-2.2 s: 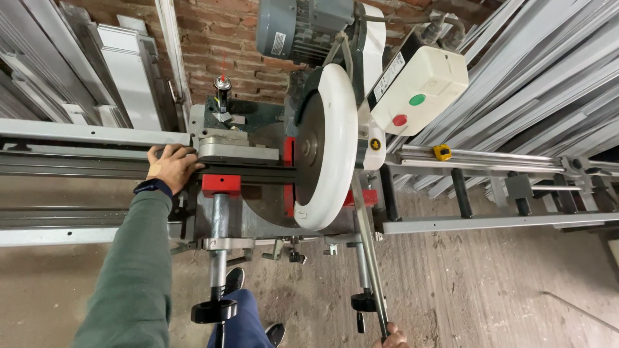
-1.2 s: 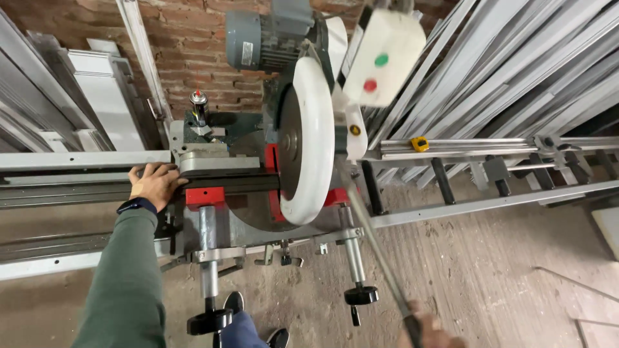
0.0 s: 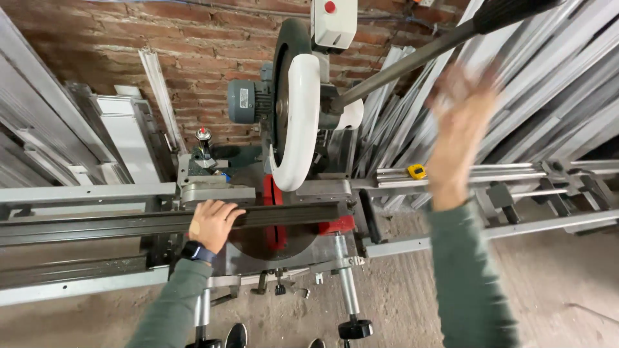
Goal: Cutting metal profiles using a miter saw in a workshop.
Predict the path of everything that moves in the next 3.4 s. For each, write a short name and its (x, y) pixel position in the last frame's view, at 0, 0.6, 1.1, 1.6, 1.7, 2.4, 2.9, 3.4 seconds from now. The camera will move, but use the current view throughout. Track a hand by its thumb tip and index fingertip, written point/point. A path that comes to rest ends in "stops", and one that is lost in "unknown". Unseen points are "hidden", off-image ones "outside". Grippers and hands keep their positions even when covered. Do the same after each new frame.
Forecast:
long dark metal profile: (172, 223) (189, 210) (192, 203) (196, 207) (210, 210) (321, 211) (356, 209) (357, 211)
left hand: (241, 211)/(234, 208) (345, 229)/(352, 212) (292, 313)/(290, 303) (288, 326)/(288, 318) (285, 326)/(284, 320) (310, 231)/(313, 216) (309, 231)/(312, 217) (308, 235)/(316, 219)
right hand: (462, 120)/(493, 82) (389, 214)/(387, 190) (414, 211)/(415, 190) (421, 214)/(422, 194) (422, 215)/(422, 197) (397, 218)/(397, 200) (413, 218)/(415, 199) (418, 219)/(420, 200)

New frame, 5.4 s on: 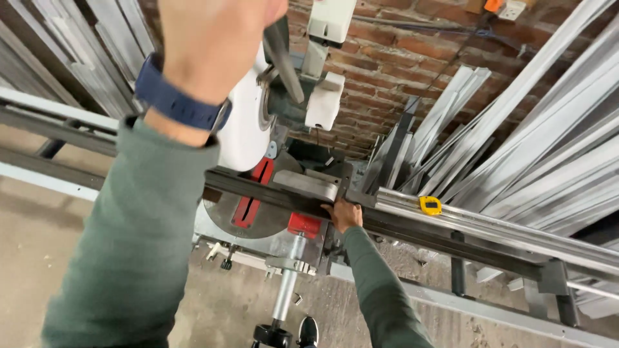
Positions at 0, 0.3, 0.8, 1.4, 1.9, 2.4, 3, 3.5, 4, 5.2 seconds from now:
miter saw head with white guard and lever: (271, 95) (269, 102) (264, 132) (273, 136) (279, 141) (282, 142) (284, 147) (285, 151) (275, 139) (295, 94)
long dark metal profile: (271, 194) (280, 194) (265, 189) (265, 183) (266, 184) (266, 183) (265, 182) (58, 118) stops
shorter dark metal profile piece: hidden hidden hidden hidden hidden hidden hidden (396, 227) (401, 226) (271, 278)
left hand: outside/(261, 16) (252, 236)/(255, 226) outside outside (237, 347)/outside (237, 340)/(240, 343) (244, 341)/(248, 325) (240, 340)/(249, 327) (226, 341)/(232, 339) (194, 304)/(199, 252)
right hand: (323, 204)/(337, 203) (326, 203)/(341, 201) (327, 202)/(342, 201) (327, 202)/(343, 200) (327, 203)/(344, 199) (326, 201)/(343, 196) (326, 201)/(343, 199) (326, 201)/(341, 195) (325, 200)/(341, 196) (296, 268)/(299, 245)

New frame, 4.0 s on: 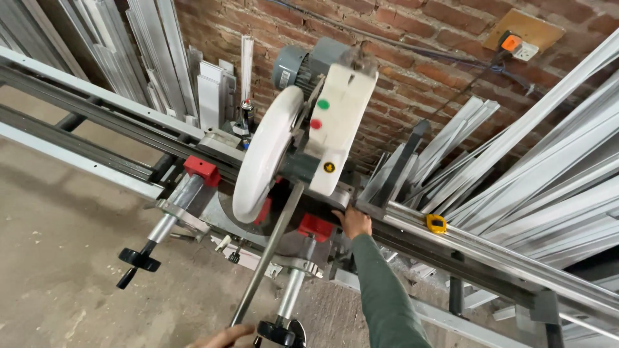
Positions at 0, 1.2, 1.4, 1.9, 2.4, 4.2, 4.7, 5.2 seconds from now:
miter saw head with white guard and lever: (292, 150) (319, 110) stops
shorter dark metal profile piece: (406, 244) (294, 285) (196, 306) outside outside hidden hidden hidden
left hand: (244, 343)/(251, 342) (220, 304)/(230, 254) (112, 317)/(120, 284) outside outside unknown
right hand: (334, 213)/(348, 210) (315, 277)/(319, 255) (168, 326)/(155, 293) (97, 269)/(106, 227) (80, 188)/(90, 162) outside unknown

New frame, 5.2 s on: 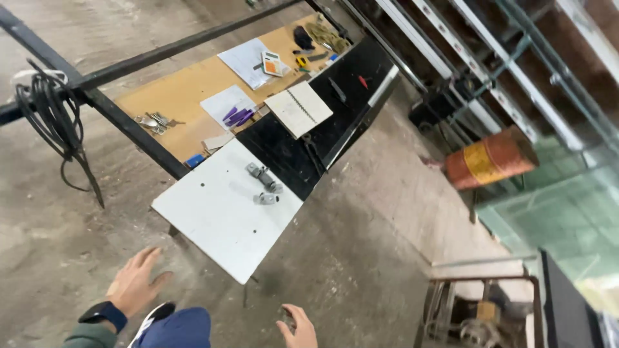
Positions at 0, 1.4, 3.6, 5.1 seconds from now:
left hand: (163, 278)/(152, 251) (235, 243)/(216, 241) outside outside
right hand: (274, 325)/(281, 310) (286, 169)/(279, 156) unknown

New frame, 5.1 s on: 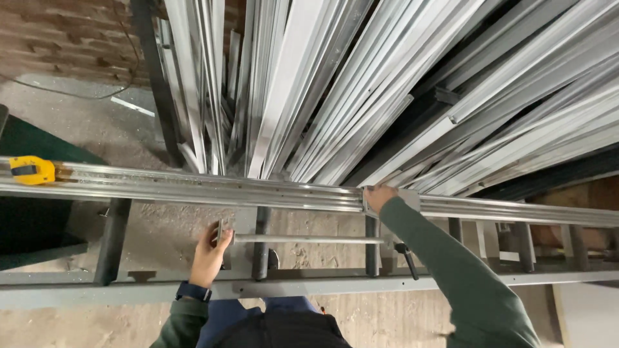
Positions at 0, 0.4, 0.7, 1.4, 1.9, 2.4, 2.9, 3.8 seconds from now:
sliding length stop with rod and plate: (363, 237) (367, 239) (329, 238) (320, 238) (320, 241) (321, 244) (321, 242) (321, 234)
left hand: (228, 234)/(220, 224) (209, 242)/(200, 231) (150, 246)/(144, 254) (131, 249)/(128, 252) (119, 248)/(122, 239) (70, 256)/(74, 258) (105, 235)/(84, 238) (323, 204)/(313, 185)
right hand: (375, 201)/(370, 194) (421, 232)/(416, 237) (371, 232)/(371, 240) (361, 232)/(359, 240) (363, 229)/(361, 241) (363, 231)/(361, 242) (363, 230)/(361, 242) (359, 227)/(356, 239)

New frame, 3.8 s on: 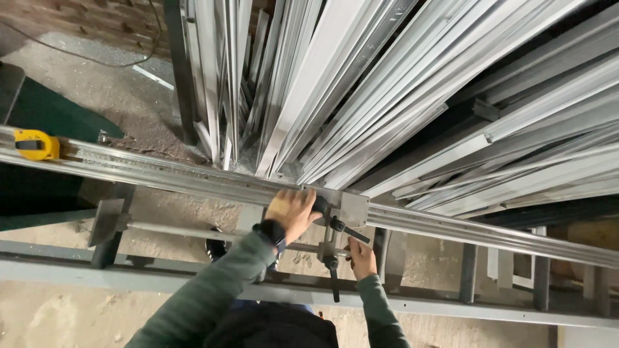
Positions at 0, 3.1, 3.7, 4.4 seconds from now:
sliding length stop with rod and plate: (308, 246) (259, 243) stops
left hand: (316, 212)/(310, 191) outside outside outside
right hand: (352, 240)/(346, 250) (143, 305)/(170, 292) outside (67, 188)/(82, 185)

